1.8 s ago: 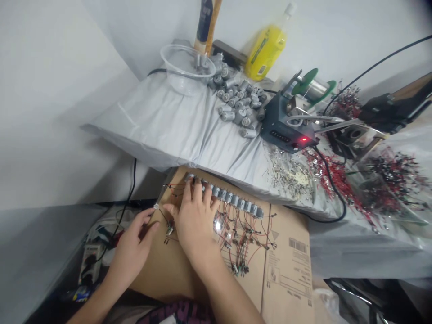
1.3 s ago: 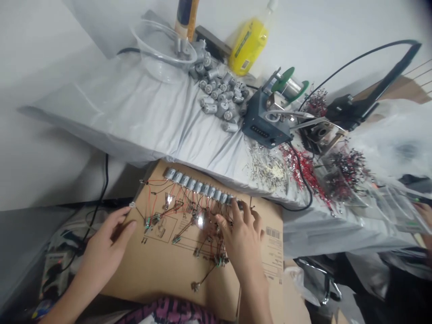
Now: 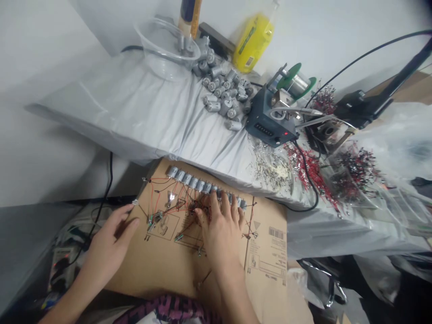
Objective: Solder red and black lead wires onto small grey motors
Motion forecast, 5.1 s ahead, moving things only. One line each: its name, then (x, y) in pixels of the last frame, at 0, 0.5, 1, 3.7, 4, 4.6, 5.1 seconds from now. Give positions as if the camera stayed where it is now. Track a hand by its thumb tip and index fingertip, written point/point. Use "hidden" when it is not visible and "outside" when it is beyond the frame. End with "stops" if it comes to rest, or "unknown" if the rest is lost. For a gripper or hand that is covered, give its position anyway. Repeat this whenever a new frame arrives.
right hand: (200, 209)/(213, 193) (185, 204)/(200, 188) (162, 204)/(190, 181) (350, 187)/(333, 183) (343, 183)/(326, 183) (360, 184)/(343, 181) (361, 197)/(350, 190)

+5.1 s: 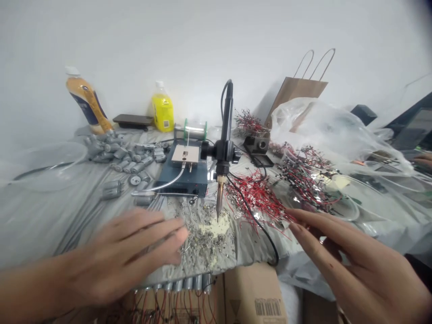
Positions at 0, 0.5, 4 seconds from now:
small grey cylindrical motor: (158, 244) (173, 237) (173, 237)
metal solder feed pen with tube: (144, 193) (147, 207) (170, 223)
red and black lead wire with small component: (286, 218) (288, 220) (268, 219)
left hand: (166, 255)/(184, 241) (139, 202)/(152, 209) (160, 211)/(165, 220)
right hand: (296, 232)/(287, 219) (294, 236)/(289, 219) (274, 229)/(268, 218)

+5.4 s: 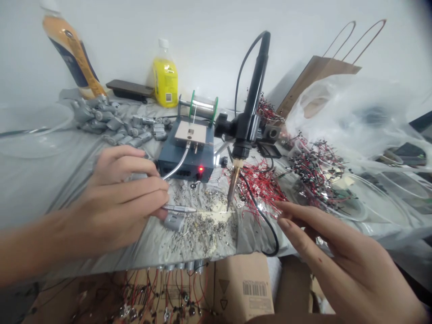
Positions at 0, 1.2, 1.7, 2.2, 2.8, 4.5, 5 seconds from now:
metal solder feed pen with tube: (175, 208) (168, 207) (169, 206) (171, 206) (170, 206) (143, 168) (143, 168)
red and black lead wire with small component: (277, 213) (278, 216) (276, 216) (275, 215) (275, 215) (279, 220) (297, 214)
left hand: (164, 196)/(166, 205) (156, 190)/(158, 200) (154, 188)/(156, 200) (155, 190)/(161, 202) (159, 191)/(161, 202) unknown
right hand: (283, 226)/(274, 210) (285, 229)/(276, 215) (283, 228)/(273, 213) (280, 228)/(271, 211) (282, 228)/(273, 212) (285, 228)/(279, 231) (296, 220)/(290, 220)

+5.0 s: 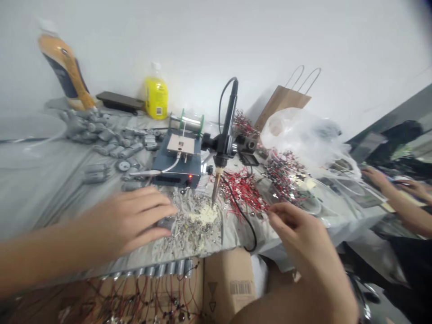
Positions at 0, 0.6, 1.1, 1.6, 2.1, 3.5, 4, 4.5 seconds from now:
small grey cylindrical motor: (166, 221) (176, 212) (183, 208) (183, 204) (186, 206) (199, 211) (196, 204) (196, 208)
red and black lead wire with small component: (267, 210) (268, 203) (251, 206) (260, 199) (261, 197) (255, 189) (247, 192) (238, 202)
left hand: (167, 233)/(179, 218) (176, 215)/(186, 208) (180, 209)/(188, 202) (181, 210)/(187, 198) (183, 211)/(190, 198) (195, 205)/(204, 204) (200, 196)/(199, 198) (199, 215)/(203, 204)
right hand: (267, 214)/(263, 216) (269, 201)/(265, 207) (253, 208)/(250, 213) (256, 197)/(256, 202) (261, 196)/(260, 201) (255, 196)/(257, 189) (245, 198)/(246, 191) (242, 208)/(239, 199)

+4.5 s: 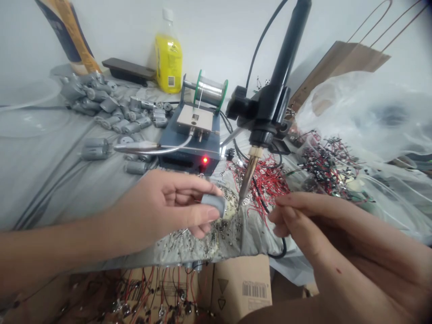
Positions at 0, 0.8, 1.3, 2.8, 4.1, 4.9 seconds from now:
red and black lead wire with small component: (279, 205) (272, 209) (267, 212) (259, 212) stops
left hand: (218, 216)/(224, 201) (228, 213)/(228, 196) (230, 213)/(230, 197) (231, 216)/(231, 199) (227, 218)/(231, 199) (226, 216)/(229, 199)
right hand: (285, 216)/(282, 202) (281, 217)/(278, 213) (276, 220)/(273, 216) (271, 218)/(273, 224) stops

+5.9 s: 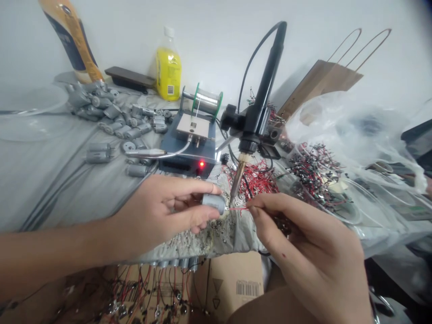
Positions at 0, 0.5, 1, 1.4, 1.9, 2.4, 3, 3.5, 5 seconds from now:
red and black lead wire with small component: (246, 208) (245, 208) (255, 205) (256, 205) (252, 206) (252, 206) (249, 206) stops
left hand: (218, 213)/(223, 199) (219, 207)/(224, 203) (216, 205)/(224, 198) (216, 206)/(227, 195) (218, 203)/(226, 193) (219, 205)/(228, 194) (217, 205)/(227, 195) (215, 206)/(225, 195) (218, 203)/(226, 193)
right hand: (257, 208)/(252, 214) (254, 207)/(248, 213) (266, 210)/(263, 214) (266, 208)/(264, 214) (263, 210)/(261, 215) (262, 210)/(260, 217) (261, 209)/(259, 215) (261, 209)/(261, 215) (260, 207)/(257, 213)

